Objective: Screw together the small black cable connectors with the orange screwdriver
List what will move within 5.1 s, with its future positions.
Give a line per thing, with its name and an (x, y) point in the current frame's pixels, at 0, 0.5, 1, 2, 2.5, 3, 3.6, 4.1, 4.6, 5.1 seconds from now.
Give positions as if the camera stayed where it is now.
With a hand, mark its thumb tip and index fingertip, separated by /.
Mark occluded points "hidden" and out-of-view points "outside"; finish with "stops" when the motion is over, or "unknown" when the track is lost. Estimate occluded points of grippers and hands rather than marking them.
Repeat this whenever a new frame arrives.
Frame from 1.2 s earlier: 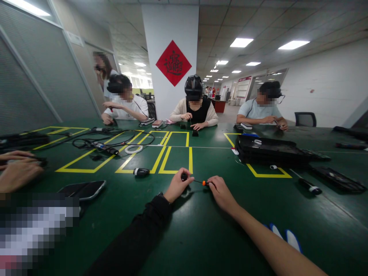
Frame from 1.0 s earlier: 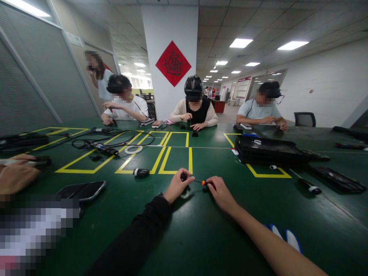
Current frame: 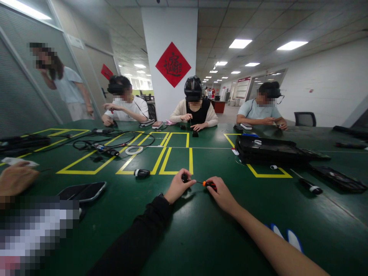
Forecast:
orange and black screwdriver: (206, 184) (207, 184) (207, 184) (209, 185) (210, 193) stops
small black cable connector: (185, 179) (185, 178) (182, 177) (190, 183) (189, 186) (204, 183) (208, 182) (215, 181) (284, 190) (295, 188)
left hand: (195, 181)/(191, 177) (195, 180)/(191, 177) (191, 177)/(187, 177) (200, 186)/(197, 181) (186, 175)/(192, 166) (193, 177)/(191, 176) (198, 189)/(196, 189) (192, 185)/(193, 186) (193, 186)/(198, 186) (193, 187)/(196, 187)
right hand: (210, 186)/(206, 184) (211, 187)/(207, 183) (211, 186)/(208, 183) (212, 187)/(210, 185) (195, 200)/(191, 181) (202, 190)/(206, 171) (205, 187)/(210, 170) (215, 183)/(218, 174) (280, 190)/(289, 184) (291, 188)/(299, 185)

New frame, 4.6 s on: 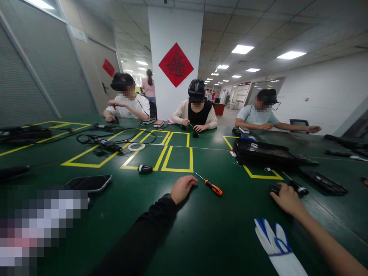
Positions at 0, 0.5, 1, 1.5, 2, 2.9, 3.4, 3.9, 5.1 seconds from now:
small black cable connector: (275, 189) (284, 188) (290, 187) (290, 189) (282, 189) (294, 186) (294, 186) (294, 186) hidden
left hand: (195, 182)/(198, 183) (194, 183)/(197, 183) (194, 183)/(197, 183) (195, 182)/(198, 182) (195, 182)/(197, 182) (200, 186)/(199, 185) (205, 185)/(206, 178) (211, 195)/(214, 184) (195, 181)/(196, 178)
right hand: (271, 190)/(279, 185) (281, 188)/(289, 185) (291, 190)/(289, 182) (288, 191)/(288, 182) (288, 190)/(279, 180) (291, 185)/(292, 182) (252, 181)/(248, 177) (213, 195)/(211, 196) (290, 181)/(289, 180)

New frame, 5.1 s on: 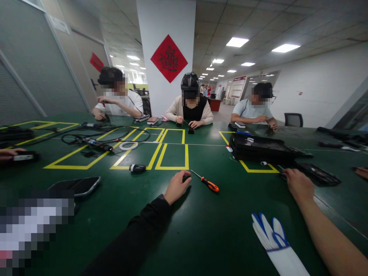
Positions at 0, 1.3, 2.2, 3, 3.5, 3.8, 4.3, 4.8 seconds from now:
orange and black screwdriver: (206, 182) (206, 182) (206, 182) (204, 176) (204, 176) (203, 175) (203, 177) (202, 181)
small black cable connector with white ring: (137, 169) (137, 169) (140, 168) (181, 177) (182, 174) (181, 173) (181, 176) (181, 179)
left hand: (190, 178)/(191, 175) (190, 178)/(192, 176) (143, 163)/(140, 161) (186, 176)/(186, 174) (185, 170)/(186, 170) (185, 169)/(186, 167) (186, 174)/(187, 170) (181, 176)/(186, 172)
right hand: (286, 174)/(285, 173) (286, 179)/(288, 173) (214, 177)/(213, 169) (206, 178)/(202, 181) (209, 176)/(203, 176) (207, 178)/(203, 175) (207, 179)/(202, 178) (206, 182)/(203, 182)

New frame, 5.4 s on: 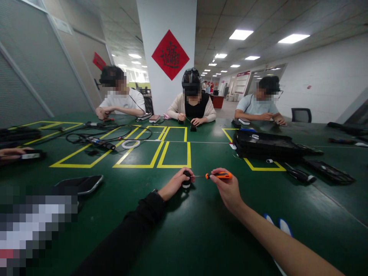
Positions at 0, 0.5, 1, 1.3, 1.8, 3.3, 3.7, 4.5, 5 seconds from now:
orange and black screwdriver: (212, 176) (208, 185) stops
left hand: (188, 177)/(192, 174) (188, 169)/(191, 175) stops
right hand: (212, 177)/(213, 173) (206, 188)/(204, 188) (207, 187)/(203, 184) (205, 191)/(202, 187) (204, 193)/(201, 187) (207, 189)/(207, 186) (208, 189)/(206, 186) stops

